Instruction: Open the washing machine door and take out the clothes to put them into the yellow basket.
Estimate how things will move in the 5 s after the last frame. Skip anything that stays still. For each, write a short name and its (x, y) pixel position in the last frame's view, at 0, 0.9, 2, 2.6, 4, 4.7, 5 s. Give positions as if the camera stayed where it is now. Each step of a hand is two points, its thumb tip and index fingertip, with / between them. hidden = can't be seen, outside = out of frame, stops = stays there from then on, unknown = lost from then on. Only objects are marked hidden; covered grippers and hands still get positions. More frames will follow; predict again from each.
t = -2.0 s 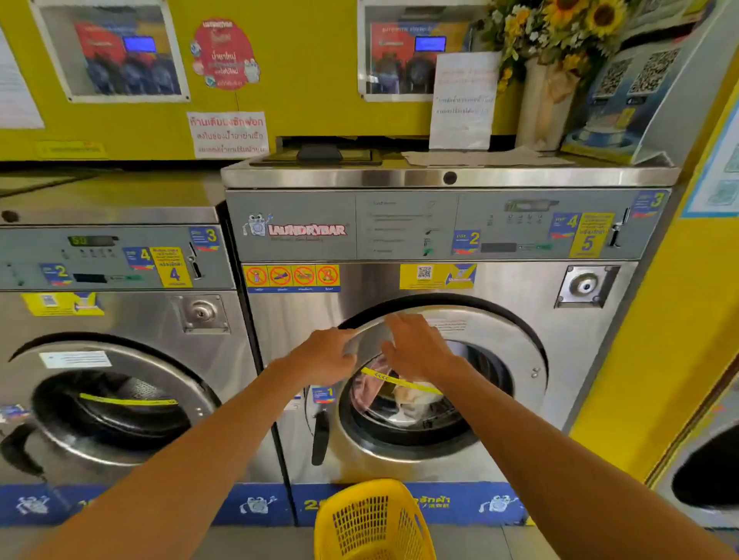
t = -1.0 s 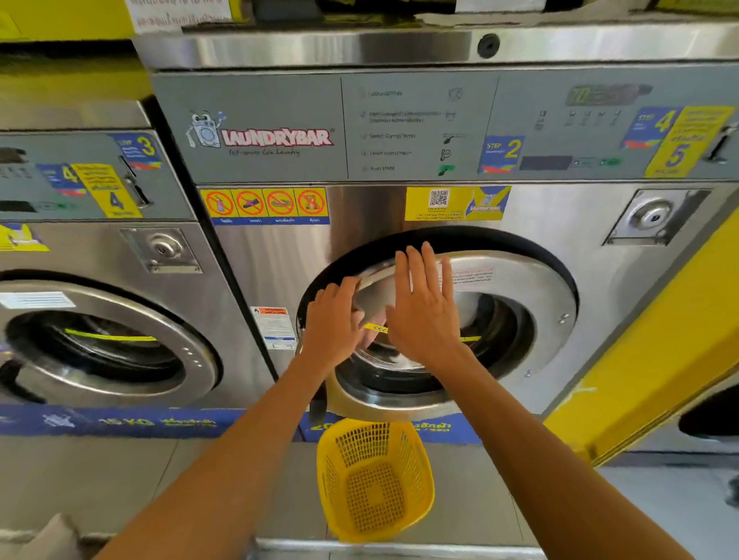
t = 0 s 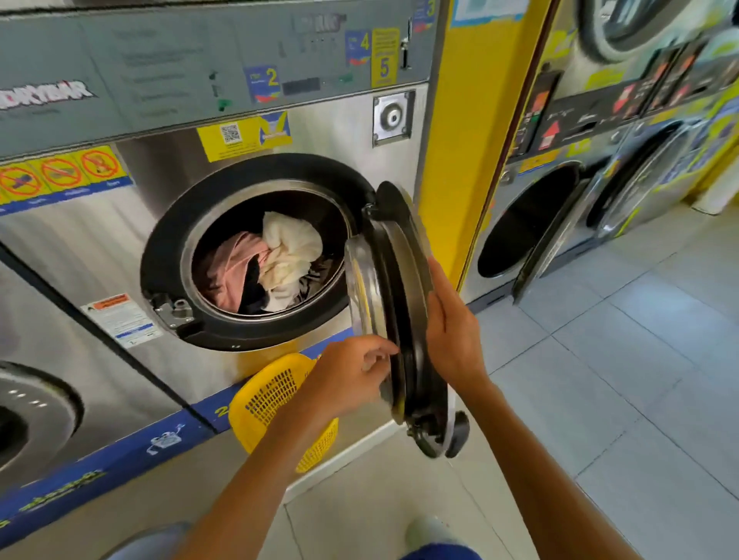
round steel washer door with black handle: (402, 318) (465, 284) (351, 289) stops
cream garment: (289, 256) (289, 256) (289, 256) (289, 256) (279, 281) (282, 380) (275, 385)
left hand: (386, 362)/(398, 348) (515, 302)/(514, 260) (391, 324)/(396, 312) (287, 340)/(290, 331) (261, 329)/(255, 325) (284, 394)/(279, 386) (271, 394)/(264, 390)
right hand: (431, 291)/(431, 253) (565, 248)/(553, 223) (432, 296)/(418, 298) (320, 317)/(315, 324) (282, 302)/(280, 306) (276, 361)/(271, 360) (303, 371)/(293, 371)

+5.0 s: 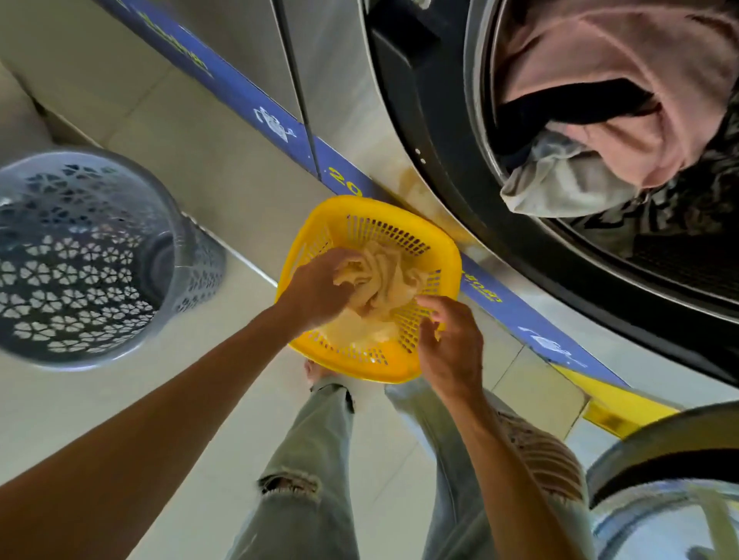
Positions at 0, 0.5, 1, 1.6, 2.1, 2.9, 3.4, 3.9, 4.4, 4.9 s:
pink garment: (624, 81) (610, 49) (580, 127) (423, 260) (378, 292) (379, 303) stops
black and cream patterned garment: (681, 202) (681, 202) (681, 202) (681, 202) (681, 202) (623, 198) (532, 230) (529, 220) (462, 269) (358, 320)
left hand: (357, 289)/(363, 263) (404, 248)/(421, 232) (510, 213)/(502, 153) (360, 330)/(392, 285) (402, 262)/(425, 233) (500, 257)/(522, 207) (429, 245)/(456, 196) (463, 212)/(465, 201) (410, 237)/(422, 212) (348, 286)/(355, 260)
right hand: (425, 321)/(417, 296) (545, 136)/(602, 94) (437, 259)/(448, 246) (463, 209)/(497, 195) (528, 227)/(526, 209) (496, 300)/(494, 284) (632, 141)/(630, 128) (435, 255)/(426, 250) (548, 238)/(566, 220) (380, 295)/(389, 263)

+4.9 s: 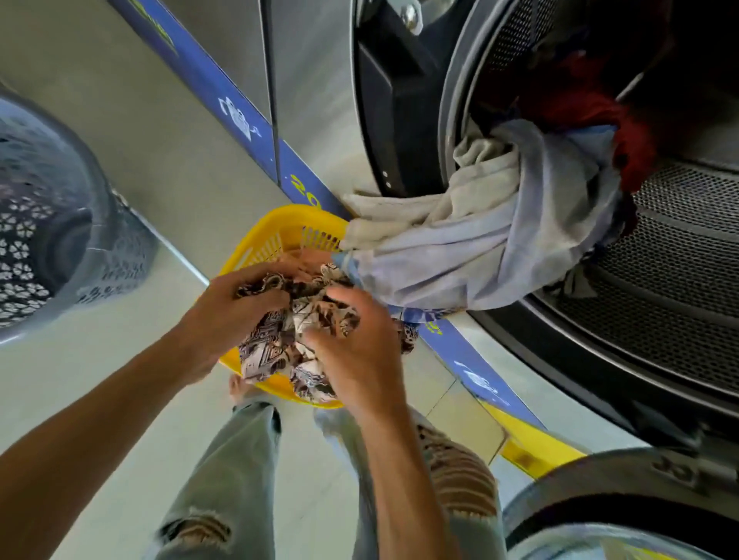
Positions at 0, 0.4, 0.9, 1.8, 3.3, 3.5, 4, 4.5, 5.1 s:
black and cream patterned garment: (303, 335) (339, 358) (339, 358) (339, 358) (339, 358) (339, 358) (339, 358) hidden hidden
grey-beige garment: (445, 196) (445, 196) (445, 196) (317, 236) (289, 244) (254, 288) (260, 292) outside outside
blue, orange and white floral shirt: (508, 237) (484, 239) (450, 290) (412, 282) (327, 289) (324, 290) (316, 291) stops
left hand: (294, 297)/(307, 271) (371, 260)/(366, 226) (394, 322)/(404, 296) (310, 308)/(318, 303) (323, 330)/(318, 286) (289, 343)/(286, 299) (282, 331)/(289, 289) (247, 282)/(261, 252) (237, 287)/(263, 242)
right hand: (329, 311)/(343, 279) (528, 212)/(537, 221) (394, 331)/(387, 347) (344, 336)/(349, 322) (265, 376)/(267, 393) (345, 346)/(343, 317) (312, 312)/(316, 304) (395, 341)/(396, 332) (371, 363)/(404, 337)

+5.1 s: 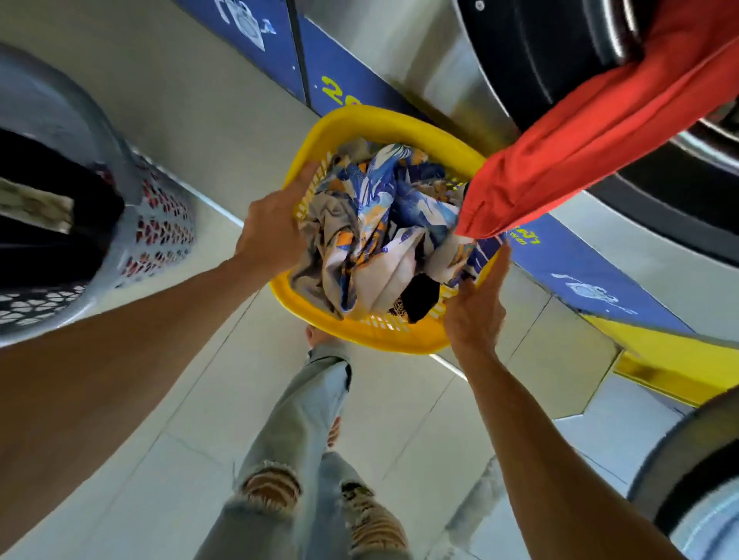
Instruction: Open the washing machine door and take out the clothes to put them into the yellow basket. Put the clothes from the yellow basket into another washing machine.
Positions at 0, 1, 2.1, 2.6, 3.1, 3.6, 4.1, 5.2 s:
yellow plastic basket: (387, 231) outside outside outside outside outside outside outside
left hand: (294, 226)/(310, 164) outside outside outside outside outside outside outside
right hand: (467, 287)/(504, 249) outside outside outside outside outside outside outside/(723, 543)

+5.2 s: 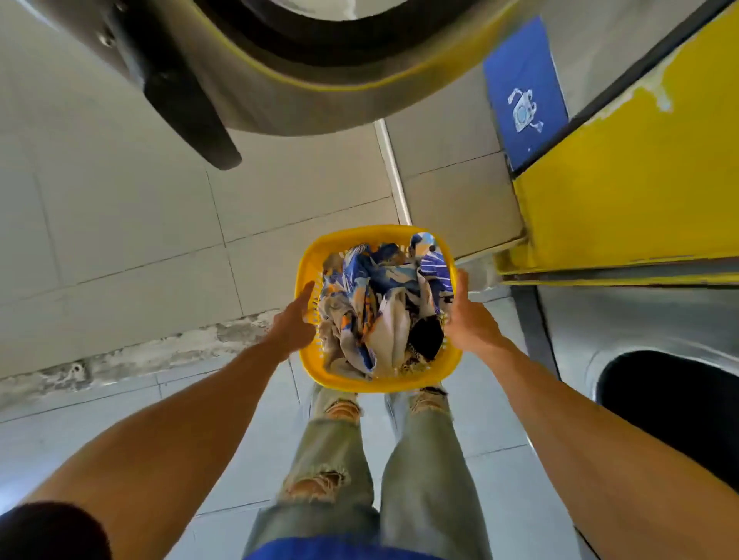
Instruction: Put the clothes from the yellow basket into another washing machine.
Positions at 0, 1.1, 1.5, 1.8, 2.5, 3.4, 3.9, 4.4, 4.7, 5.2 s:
yellow plastic basket: (379, 308) (367, 269) stops
left hand: (309, 333)/(314, 283) (323, 306)/(314, 264) (422, 369)/(452, 317) outside/(679, 550) outside outside outside outside outside outside
right hand: (453, 322)/(465, 269) (436, 293)/(429, 292) (550, 417)/(531, 393) outside outside outside outside outside outside outside

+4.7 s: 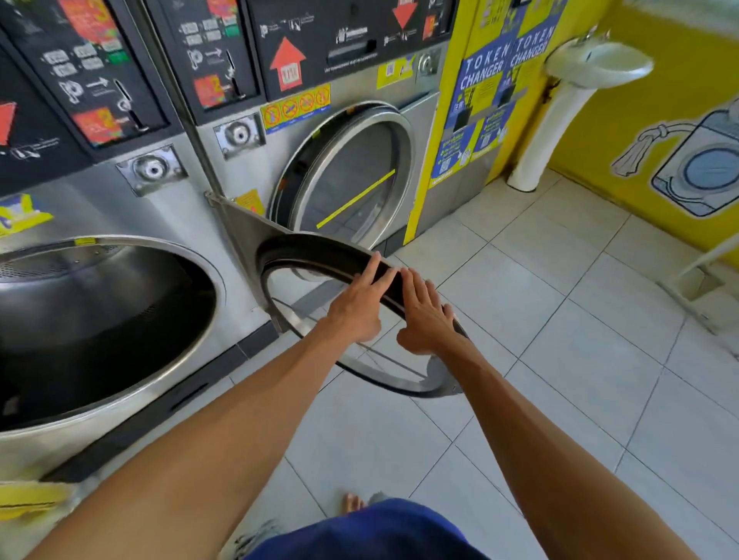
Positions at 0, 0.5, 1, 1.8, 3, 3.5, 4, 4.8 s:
blue, orange and white floral shirt: outside outside outside outside outside outside outside (59, 346)
round glass dryer door with yellow stripe: (360, 318) (369, 318) (420, 299) stops
left hand: (366, 318)/(392, 266) (308, 320)/(319, 286) (124, 415)/(131, 383) outside outside outside outside (40, 356)/(45, 353)
right hand: (406, 335)/(408, 267) (370, 314)/(394, 263) (163, 401)/(161, 362) outside outside outside outside (82, 328)/(81, 323)

